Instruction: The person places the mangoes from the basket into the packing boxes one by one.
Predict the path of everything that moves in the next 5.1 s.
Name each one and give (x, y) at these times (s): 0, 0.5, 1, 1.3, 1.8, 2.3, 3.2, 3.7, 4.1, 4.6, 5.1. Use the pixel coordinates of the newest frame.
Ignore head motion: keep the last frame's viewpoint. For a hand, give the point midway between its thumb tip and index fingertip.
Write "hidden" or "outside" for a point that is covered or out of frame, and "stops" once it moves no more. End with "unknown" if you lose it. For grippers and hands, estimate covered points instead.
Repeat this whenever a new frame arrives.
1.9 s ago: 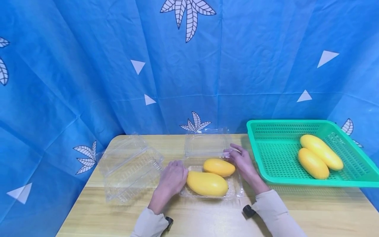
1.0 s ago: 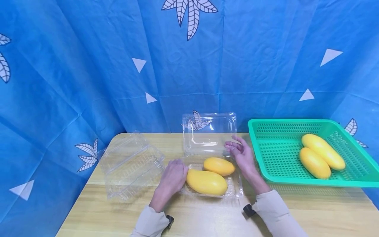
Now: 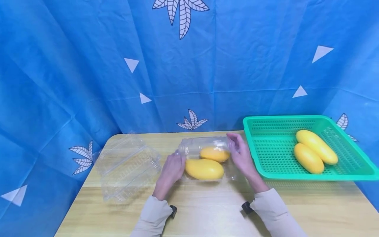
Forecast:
right hand: (226, 138) (224, 142) (222, 151) (222, 155) (222, 161) (222, 165) (197, 184) (190, 187) (187, 184) (185, 179) (186, 174)

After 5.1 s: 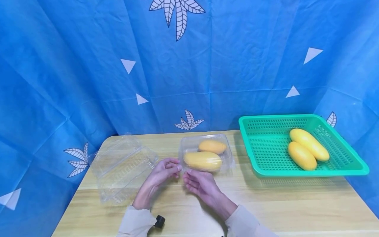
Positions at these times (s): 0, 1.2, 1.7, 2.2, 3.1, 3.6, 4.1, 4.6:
clear plastic box with two mangoes: (205, 155) (203, 150) (202, 149) (203, 149) (202, 150) (202, 150) (202, 149) (199, 147)
left hand: (177, 166) (176, 162) (175, 161) (175, 161) (175, 161) (175, 161) (176, 161) (190, 169)
right hand: (184, 173) (180, 168) (180, 169) (194, 172) (225, 149) (226, 149) (225, 151) (223, 152)

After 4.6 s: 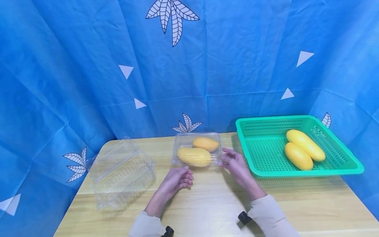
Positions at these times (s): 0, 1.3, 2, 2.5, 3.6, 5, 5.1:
left hand: (189, 172) (215, 163) (216, 160) (215, 160) (212, 162) (127, 159) (115, 162)

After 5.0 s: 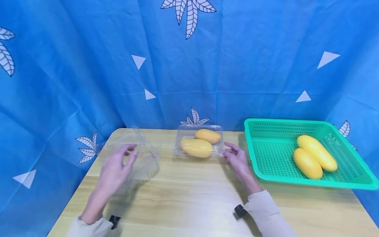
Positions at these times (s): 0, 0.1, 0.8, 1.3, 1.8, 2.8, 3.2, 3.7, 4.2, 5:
clear plastic box with two mangoes: (199, 142) (199, 141) (198, 140) (197, 140) (197, 139) (194, 136) (188, 135) (176, 135) (162, 134) (140, 134)
empty clear plastic box: (130, 161) (130, 161) (130, 160) (128, 167) (127, 169) (129, 191) stops
left hand: (134, 149) (122, 151) (99, 169) (97, 180) (97, 186) (90, 199) (88, 202) (87, 203) (88, 204) (87, 207)
right hand: (222, 148) (222, 148) (220, 145) (220, 144) (219, 144) (215, 142) (208, 140) (195, 140) (179, 139) (158, 138)

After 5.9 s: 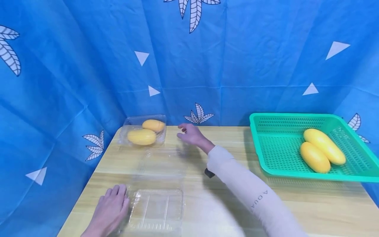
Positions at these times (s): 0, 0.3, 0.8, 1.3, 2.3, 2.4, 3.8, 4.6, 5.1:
empty clear plastic box: (159, 188) (168, 187) (187, 184) (198, 169) (205, 156) stops
left hand: (122, 199) (134, 198) (152, 194) (164, 175) (177, 156) (177, 156) (176, 160) stops
right hand: (175, 131) (183, 131) (192, 128) (210, 129) (249, 131) (256, 130) (311, 123) (325, 116) (326, 115)

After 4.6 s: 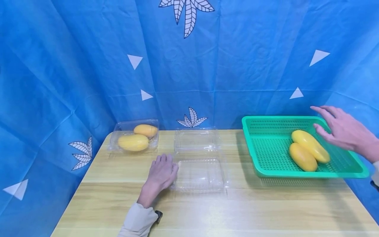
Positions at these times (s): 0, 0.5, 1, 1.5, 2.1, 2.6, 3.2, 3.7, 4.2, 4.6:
long yellow mango: (312, 146) (312, 146) (312, 146) (312, 146) (312, 147) (314, 146) (317, 144) (318, 139) (316, 134) (316, 133)
right hand: (311, 117) (311, 117) (308, 125) (304, 132) (303, 135) unknown

